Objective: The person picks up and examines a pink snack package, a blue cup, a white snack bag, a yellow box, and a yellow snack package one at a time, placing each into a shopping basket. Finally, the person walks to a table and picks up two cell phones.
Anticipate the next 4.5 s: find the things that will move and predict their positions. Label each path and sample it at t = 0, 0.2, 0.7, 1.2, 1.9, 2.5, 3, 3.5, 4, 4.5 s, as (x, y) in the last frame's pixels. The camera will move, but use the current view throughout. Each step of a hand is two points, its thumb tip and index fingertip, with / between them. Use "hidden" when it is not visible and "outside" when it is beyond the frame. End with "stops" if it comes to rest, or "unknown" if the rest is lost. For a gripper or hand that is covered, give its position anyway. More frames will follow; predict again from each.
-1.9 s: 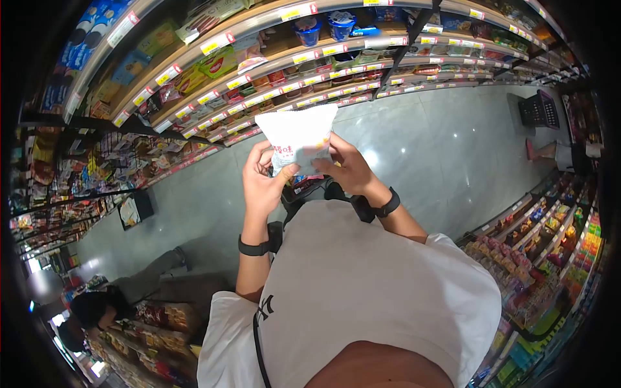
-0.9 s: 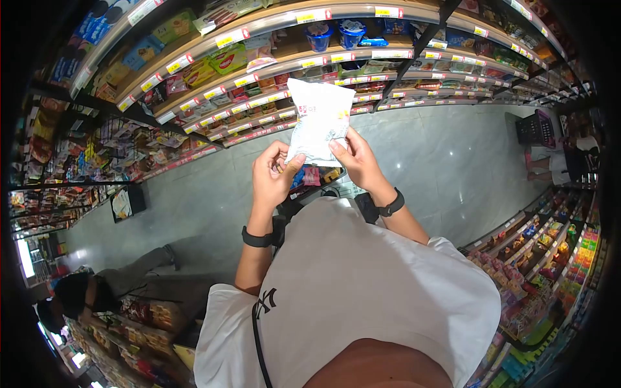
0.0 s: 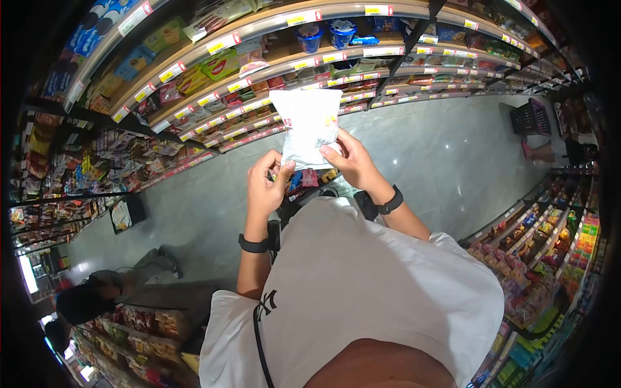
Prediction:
white and pink snack bag: (309, 127) (300, 128) (252, 129) (196, 163) (253, 152) (309, 171) (307, 171) (307, 171) hidden hidden
left hand: (293, 162)/(286, 171) (285, 161)/(274, 171) (245, 166)/(234, 172) (196, 174)/(192, 156) (259, 180)/(251, 151) (283, 196)/(284, 197) (282, 172)/(285, 172) (282, 179)/(285, 175) (184, 225)/(188, 217) (156, 225)/(161, 219)
right hand: (323, 149)/(316, 129) (314, 150)/(309, 126) (266, 152)/(265, 133) (223, 173)/(216, 157) (268, 161)/(271, 160) (320, 179)/(322, 181) (341, 164)/(342, 170) (356, 195)/(352, 197) (279, 187)/(283, 190) (255, 120)/(261, 120)

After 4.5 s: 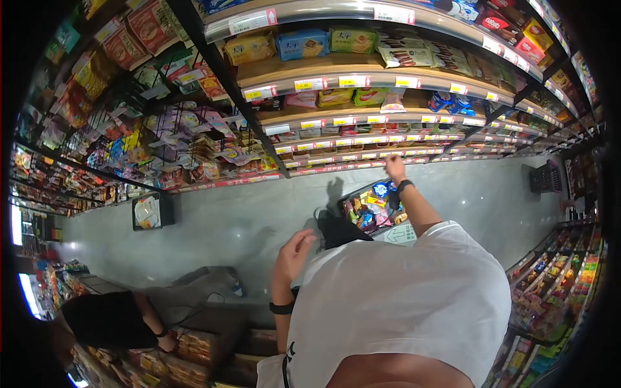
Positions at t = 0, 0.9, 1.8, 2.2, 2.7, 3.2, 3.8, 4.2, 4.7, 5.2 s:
white and pink snack bag: (393, 100) hidden (337, 198) (399, 258) (409, 266) (421, 217) (442, 199) (472, 235) (474, 224) (484, 196)
left hand: (308, 240)/(310, 233) (263, 152)/(268, 152) (311, 197)/(325, 192) (390, 273)/(392, 267) (399, 283)/(405, 272) (414, 232)/(416, 226) (447, 216)/(443, 216) (478, 253)/(475, 248) (482, 240)/(479, 231) (491, 199)/(487, 192)
right hand: (385, 156)/(386, 157) (398, 104)/(401, 107) (337, 214)/(333, 207) (391, 294)/(400, 282) (410, 292)/(411, 283) (426, 235)/(427, 227) (461, 219)/(458, 211) (489, 255)/(485, 248) (493, 241)/(489, 236) (495, 204)/(489, 201)

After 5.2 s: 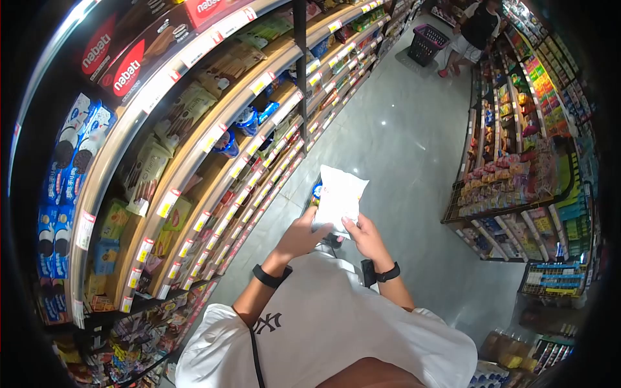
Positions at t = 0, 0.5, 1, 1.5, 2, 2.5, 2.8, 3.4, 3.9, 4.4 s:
white and pink snack bag: (339, 199) (311, 168) (354, 138) (432, 136) (427, 146) (377, 178) (361, 187) stops
left hand: (330, 226)/(324, 217) (305, 196)/(302, 189) (343, 168)/(335, 162) (416, 166)/(410, 155) (402, 170)/(398, 165) (355, 197)/(356, 186) (349, 207)/(346, 205) (321, 201)/(320, 204) (300, 197)/(301, 201) (285, 186)/(291, 188)
right hand: (344, 220)/(339, 216) (318, 191)/(316, 189) (354, 164)/(349, 163) (421, 159)/(413, 162) (420, 162)/(415, 171) (380, 194)/(377, 191) (362, 203)/(360, 197) (368, 224)/(368, 223) (387, 215)/(383, 215) (379, 198)/(374, 198)

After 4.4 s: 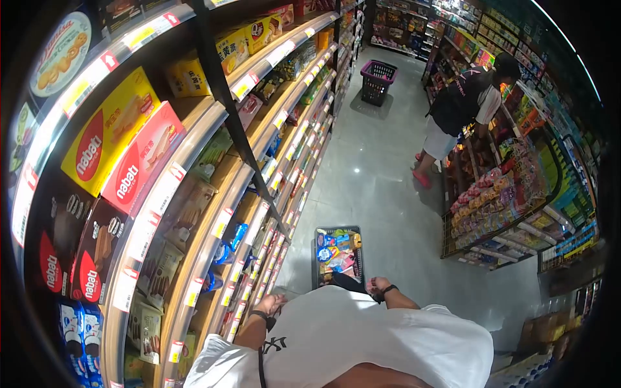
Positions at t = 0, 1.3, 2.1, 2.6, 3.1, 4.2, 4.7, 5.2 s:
yellow Q cake box: (263, 31) (263, 31) (263, 31) (261, 33) (267, 27) (391, 128) (387, 186) (384, 211)
left hand: (278, 297)/(284, 296) (324, 217)/(327, 218) (292, 200)/(296, 201) (298, 210)/(302, 208) (291, 213)/(294, 211) (367, 127)/(363, 129) (359, 202)/(355, 198) (402, 231)/(358, 235)
right hand: (372, 279)/(367, 280) (410, 223)/(406, 225) (338, 93)/(335, 92) (260, 37)/(253, 17) (282, 26)/(280, 8) (407, 113)/(390, 104) (411, 175)/(387, 154) (402, 192)/(378, 195)

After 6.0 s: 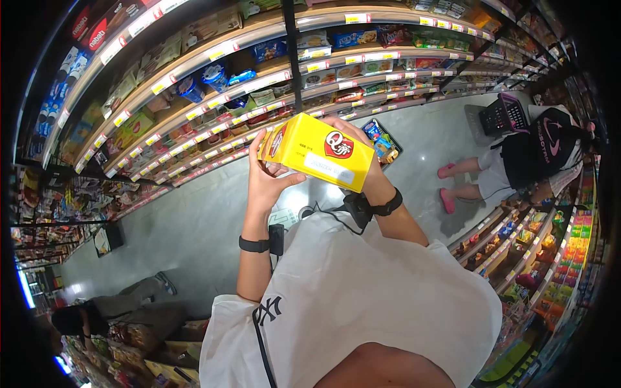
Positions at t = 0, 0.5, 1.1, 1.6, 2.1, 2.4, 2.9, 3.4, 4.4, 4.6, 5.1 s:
yellow Q cake box: (316, 152) (313, 153) (322, 136) (358, 170) (363, 166) (363, 173) (364, 181) (365, 181) (374, 158) stops
left hand: (307, 177)/(266, 131) (301, 166)/(258, 125) (317, 151)/(304, 137) (360, 164)/(356, 169) (362, 168)/(357, 168) (348, 179)/(347, 182) (305, 192)/(308, 194) (315, 199)/(317, 202) (374, 125)/(374, 128) (382, 100)/(381, 102) (347, 73)/(348, 72)
right hand: (341, 121)/(313, 127) (338, 121)/(312, 127) (345, 153)/(344, 131) (366, 166)/(361, 169) (370, 160)/(367, 168) (374, 173)/(380, 177) (368, 197)/(373, 199) (353, 185)/(370, 193) (401, 158)/(401, 164) (412, 149)/(410, 153) outside

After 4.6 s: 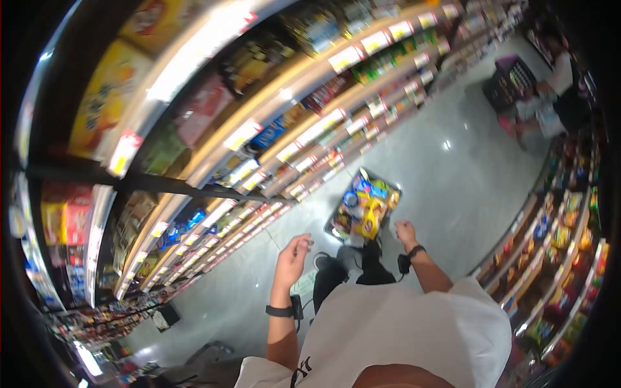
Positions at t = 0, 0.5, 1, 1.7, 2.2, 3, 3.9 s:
yellow egg yolk pie box: (105, 102) (105, 102) (101, 100) (162, 128) (369, 324) (409, 227) (475, 179)
left hand: (305, 243)/(309, 237) (242, 253)/(247, 244) (211, 259)/(217, 250) (222, 282)/(231, 273) (351, 325)/(366, 306) (412, 268)/(408, 260) (502, 221)/(473, 198)
right hand: (395, 221)/(394, 224) (222, 132)/(217, 110) (100, 119)/(87, 78) (201, 188)/(167, 150) (392, 344)/(406, 313) (436, 228)/(419, 216) (489, 165)/(471, 163)

